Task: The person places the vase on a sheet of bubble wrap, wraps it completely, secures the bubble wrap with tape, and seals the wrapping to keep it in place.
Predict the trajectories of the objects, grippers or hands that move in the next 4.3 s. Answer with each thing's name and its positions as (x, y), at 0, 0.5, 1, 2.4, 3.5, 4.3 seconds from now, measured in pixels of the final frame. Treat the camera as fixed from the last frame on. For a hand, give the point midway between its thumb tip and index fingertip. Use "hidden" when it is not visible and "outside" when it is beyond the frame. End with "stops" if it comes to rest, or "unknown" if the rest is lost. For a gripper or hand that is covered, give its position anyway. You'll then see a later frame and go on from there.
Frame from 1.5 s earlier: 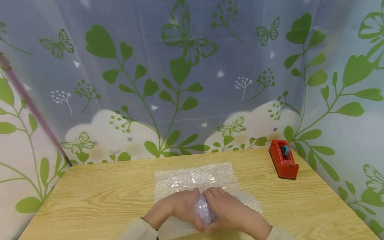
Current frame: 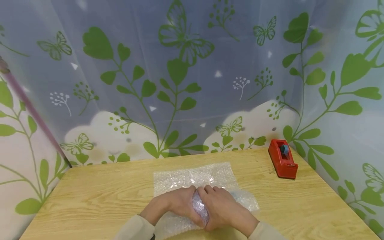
left hand: (202, 207) (197, 204) (198, 206) (195, 211) (199, 211) (199, 214)
right hand: (200, 205) (202, 205) (201, 206) (200, 211) stops

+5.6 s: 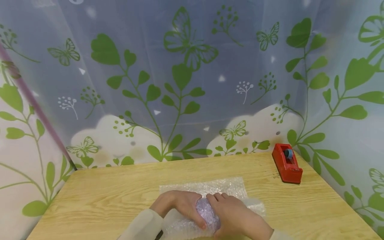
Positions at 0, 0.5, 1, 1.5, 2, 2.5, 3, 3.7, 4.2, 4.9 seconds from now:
sheet of bubble wrap: (208, 207) (208, 208) (208, 207) (207, 207) (206, 207) (206, 213) (204, 214) (205, 213) (205, 212) (206, 209)
left hand: (206, 214) (205, 214) (205, 211) (200, 207) (200, 210) (201, 214) (199, 216) (200, 215) (200, 214) (200, 211)
right hand: (208, 211) (204, 213) (207, 213) (206, 213) (206, 213) (206, 217) (201, 217) (201, 213) (203, 206) (203, 197)

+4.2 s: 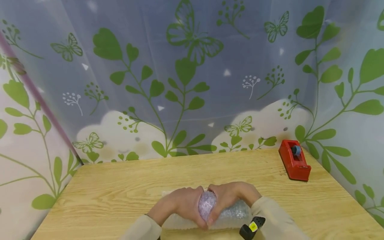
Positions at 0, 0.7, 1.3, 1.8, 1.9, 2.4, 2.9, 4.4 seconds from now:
purple and blue vase: (214, 207) (214, 202) (213, 202) (213, 201) (212, 201) (212, 199) (212, 201) (210, 206)
left hand: (205, 210) (205, 207) (207, 206) (207, 202) (207, 202) (205, 198) (204, 200) (201, 203)
right hand: (207, 203) (207, 194) (208, 200) (207, 199) (207, 199) (208, 199) (209, 202) (208, 204)

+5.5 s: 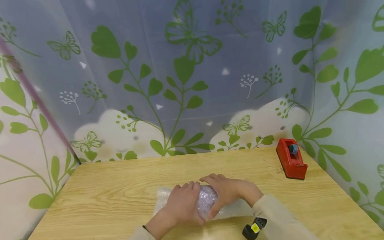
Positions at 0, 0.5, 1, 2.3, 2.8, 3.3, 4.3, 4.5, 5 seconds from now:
right hand: (203, 192) (205, 194) (203, 191) (204, 198) (203, 202) (201, 201) (201, 201) (201, 198) (200, 197)

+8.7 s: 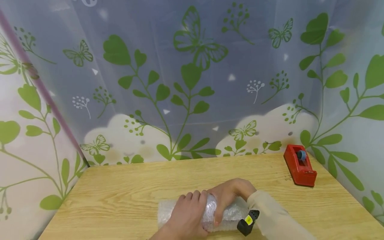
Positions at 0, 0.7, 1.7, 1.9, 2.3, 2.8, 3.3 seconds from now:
right hand: (208, 209) (210, 198) (210, 207) (211, 210) (212, 211) (211, 211) (210, 209)

